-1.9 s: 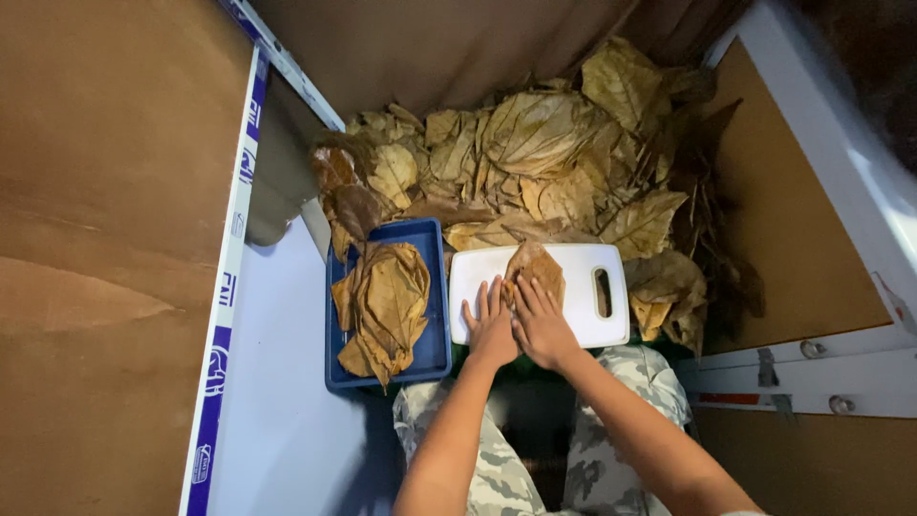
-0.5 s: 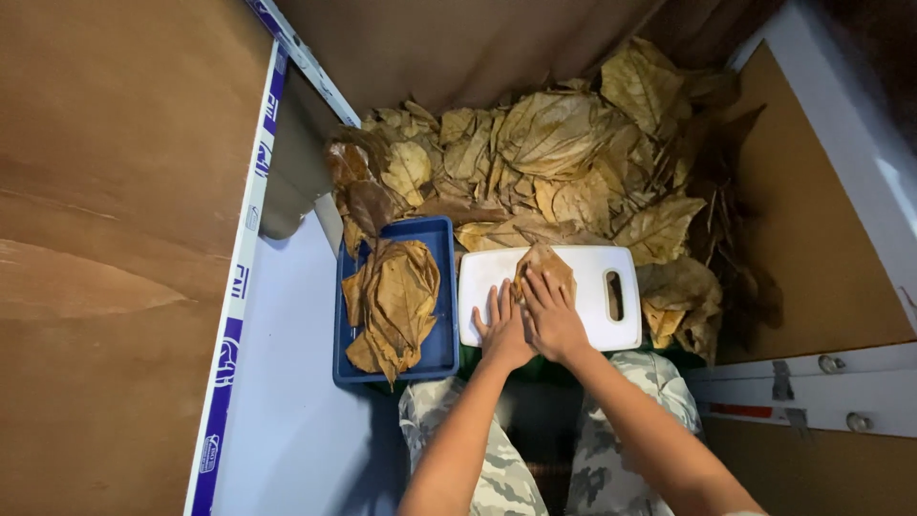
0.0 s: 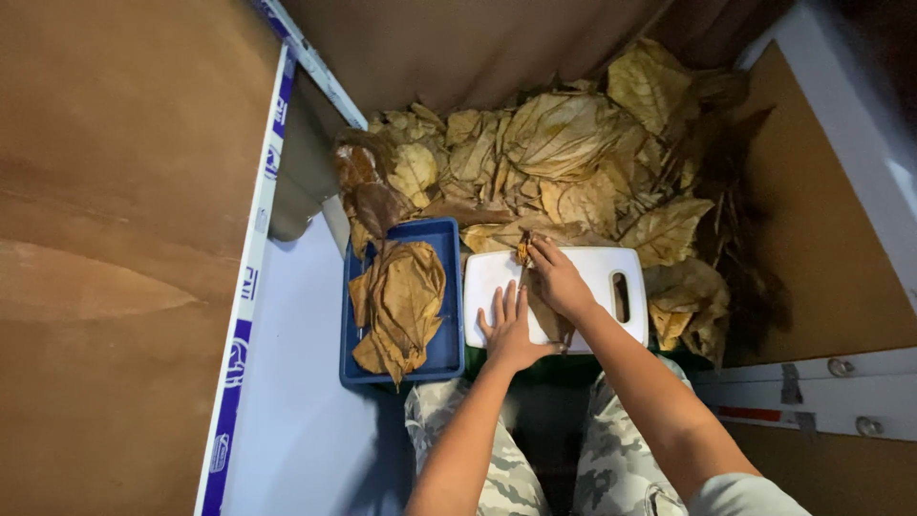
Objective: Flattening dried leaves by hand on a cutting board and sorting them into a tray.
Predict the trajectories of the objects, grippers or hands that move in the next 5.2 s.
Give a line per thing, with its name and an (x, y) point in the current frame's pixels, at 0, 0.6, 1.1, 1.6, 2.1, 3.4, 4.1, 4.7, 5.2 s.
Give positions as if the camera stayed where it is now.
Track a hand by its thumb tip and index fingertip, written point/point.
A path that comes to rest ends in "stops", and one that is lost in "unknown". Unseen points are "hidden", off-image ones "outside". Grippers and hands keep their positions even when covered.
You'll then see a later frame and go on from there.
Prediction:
crumpled brown wiping wad: (526, 251) (543, 308) (557, 243) (564, 254) (564, 254) (564, 254) (564, 254) (564, 254) (559, 247)
tan dried leaf: (547, 305) (547, 305) (547, 305) (544, 303) (496, 272) (388, 301) stops
brown oval dried leaf: hidden hidden hidden hidden hidden (544, 146) (529, 147) (540, 283) (544, 297)
left hand: (556, 346)/(524, 287) (543, 345)/(522, 286) (562, 352)/(522, 285) (560, 334)/(522, 283) (544, 351)/(523, 292) (558, 344)/(520, 283) (556, 340)/(521, 284) (529, 321)/(517, 284) (553, 337)/(535, 293)
right hand: (534, 270)/(528, 246) (542, 336)/(542, 305) (557, 264)/(555, 233) (569, 356)/(554, 308) (508, 289)/(497, 268) (524, 182)/(528, 132) (527, 200)/(502, 179) (552, 352)/(539, 314) (573, 283)/(551, 250)

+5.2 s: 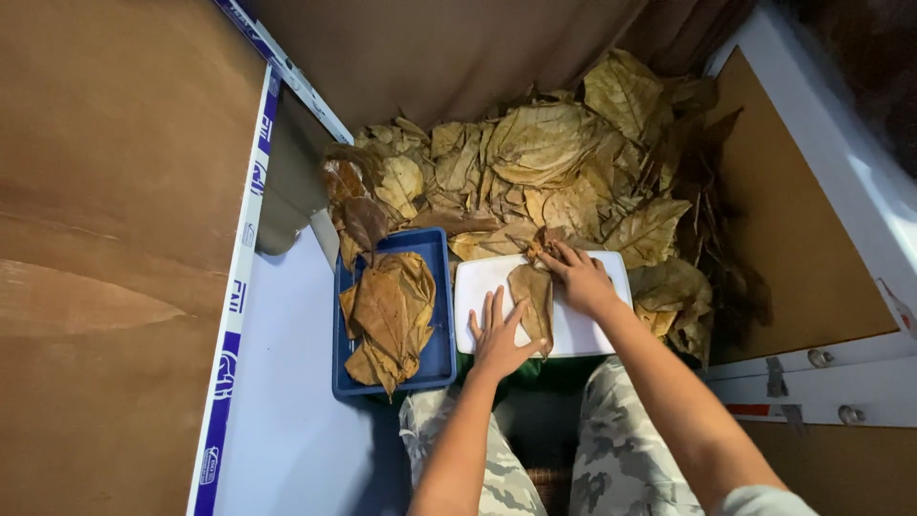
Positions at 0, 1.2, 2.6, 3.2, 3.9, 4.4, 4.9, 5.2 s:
crumpled brown wiping wad: (549, 252) (546, 321) (576, 252) (547, 309) (564, 250) (539, 315) (519, 278) (511, 262)
left hand: (546, 341)/(527, 299) (543, 345)/(522, 299) (551, 342)/(513, 291) (541, 342)/(513, 289) (551, 341)/(511, 286) (529, 343)/(510, 286) (536, 345)/(502, 289) (532, 345)/(512, 291)
right hand: (564, 288)/(541, 256) (551, 341)/(563, 309) (575, 266)/(558, 242) (549, 331)/(547, 295) (567, 283)/(552, 241) (536, 332)/(530, 309) (510, 291)/(511, 269) (511, 275)/(517, 249)

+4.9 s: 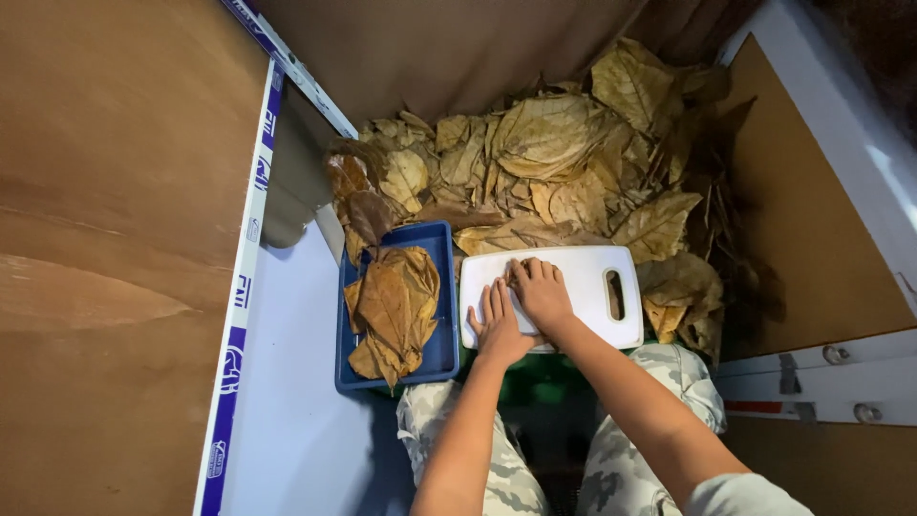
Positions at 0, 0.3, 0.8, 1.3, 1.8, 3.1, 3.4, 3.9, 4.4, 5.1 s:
crumpled brown wiping wad: (520, 271) (512, 255) (542, 303) (538, 287) (564, 240) (573, 243) (527, 309) (530, 299) (523, 255) (563, 247)
left hand: (537, 338)/(503, 282) (533, 339)/(513, 284) (532, 337)/(525, 311) (545, 337)/(515, 288) (552, 336)/(513, 281) (553, 343)/(512, 280) (527, 339)/(513, 277) (526, 342)/(509, 281) (542, 345)/(516, 281) (537, 335)/(516, 305)
right hand: (511, 284)/(513, 262) (513, 268)/(519, 242) (552, 315)/(537, 299) (537, 295)/(534, 274) (560, 260)/(566, 234) (573, 262)/(576, 238) (523, 284)/(527, 293) (529, 311)/(533, 298) (527, 264)/(529, 256) (519, 299)/(517, 294)

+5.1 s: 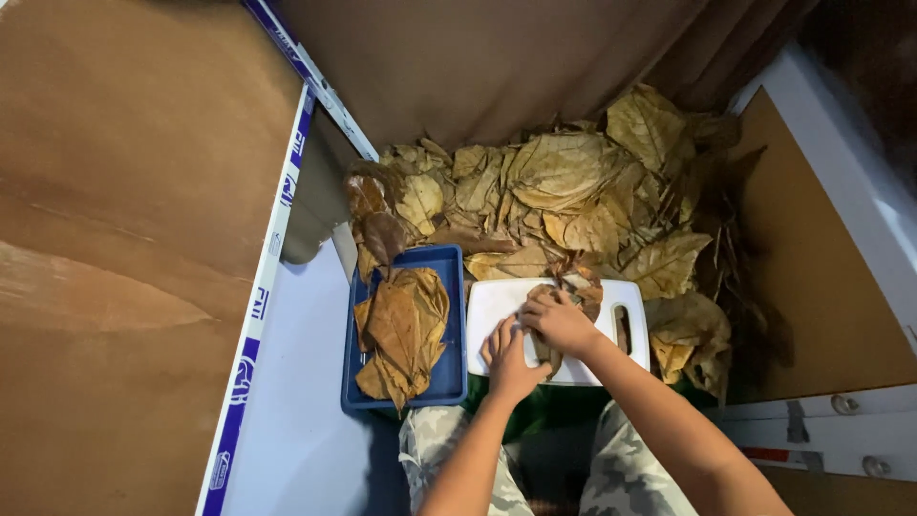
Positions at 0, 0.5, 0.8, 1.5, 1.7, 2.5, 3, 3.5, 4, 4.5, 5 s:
crumpled brown wiping wad: (579, 284) (579, 284) (574, 279) (551, 356) (546, 349) (534, 294) (547, 337) (534, 331) (527, 286) (551, 352) (544, 298)
left hand: (548, 366)/(528, 335) (529, 349)/(544, 343) (561, 375)/(558, 352) (527, 379)/(537, 324) (525, 366)/(531, 316) (551, 372)/(516, 309) (532, 373)/(515, 306) (525, 370)/(513, 308) (539, 372)/(520, 308) (532, 366)/(526, 309) (557, 382)/(523, 310)
right hand: (531, 328)/(529, 324) (557, 323)/(561, 326) (580, 313)/(570, 281) (548, 368)/(554, 352) (546, 378)/(546, 346) (527, 307)/(531, 280) (546, 343)/(539, 323) (533, 348)/(521, 322) (525, 305)/(519, 280) (550, 378)/(543, 351) (538, 317)/(539, 287)

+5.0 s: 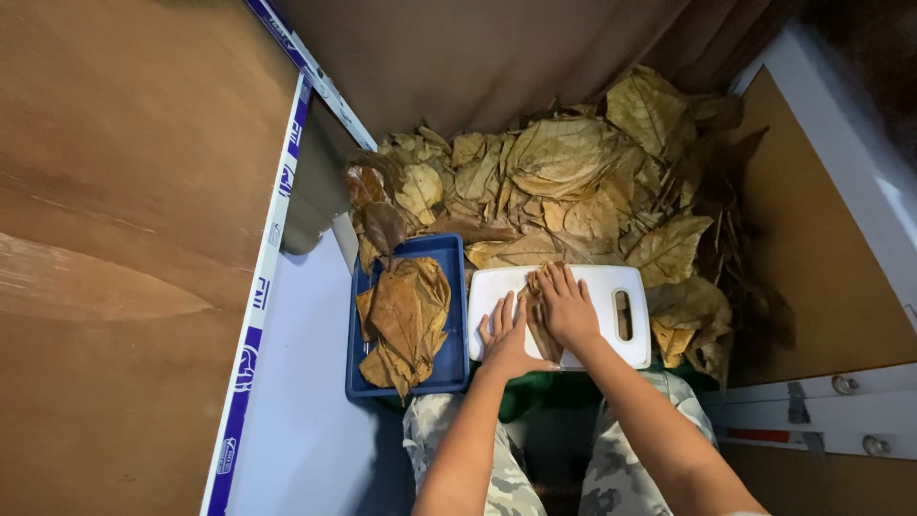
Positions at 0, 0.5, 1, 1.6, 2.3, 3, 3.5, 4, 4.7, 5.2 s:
crumpled brown wiping wad: (543, 284) (540, 338) (531, 309) (544, 271) (550, 317) (548, 277) stops
brown oval dried leaf: (542, 322) (542, 322) (542, 322) (542, 322) (542, 322) (542, 322) (531, 328) (481, 277) (406, 301) (406, 301)
left hand: (556, 366)/(523, 296) (535, 354)/(519, 291) (535, 359)/(514, 294) (558, 368)/(523, 297) (549, 361)/(525, 296) (557, 358)/(527, 304) (543, 349)/(525, 298) (541, 355)/(512, 302) (548, 356)/(518, 306) (539, 358)/(516, 298)
right hand: (538, 303)/(538, 273) (543, 347)/(529, 327) (529, 331)/(523, 303) (546, 278)/(542, 255) (547, 342)/(541, 308) (559, 328)/(547, 278) (550, 368)/(545, 341) (509, 312)/(496, 298) (450, 329)/(425, 300) (554, 198)/(561, 160)

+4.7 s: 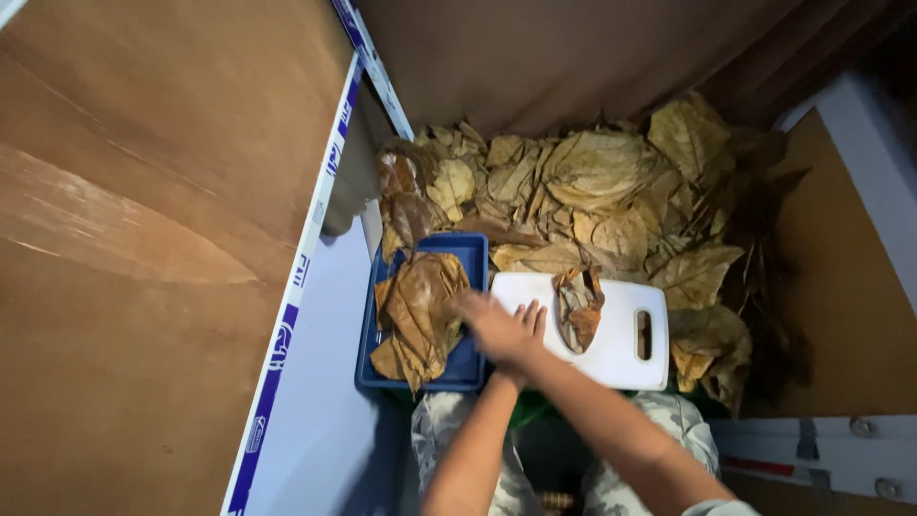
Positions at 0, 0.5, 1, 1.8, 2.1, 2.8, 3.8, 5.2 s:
crumpled brown wiping wad: (579, 307) (579, 307) (579, 307) (579, 307) (579, 307) (601, 354) (567, 303) (574, 299)
yellowish pointed dried leaf: hidden hidden (604, 173) (551, 322) (563, 338) (581, 333) stops
left hand: (570, 369)/(541, 315) (566, 370)/(545, 307) (574, 364)/(547, 304) (517, 345)/(513, 286) (530, 345)/(541, 308) (551, 357)/(560, 318) (577, 373)/(545, 311) (573, 372)/(546, 311)
right hand: (472, 331)/(448, 298) (589, 211)/(601, 175) (607, 194)/(606, 173) (563, 344)/(547, 334) (576, 351)/(563, 338) (604, 370)/(602, 338) (553, 312)/(555, 282) (557, 307)/(564, 278)

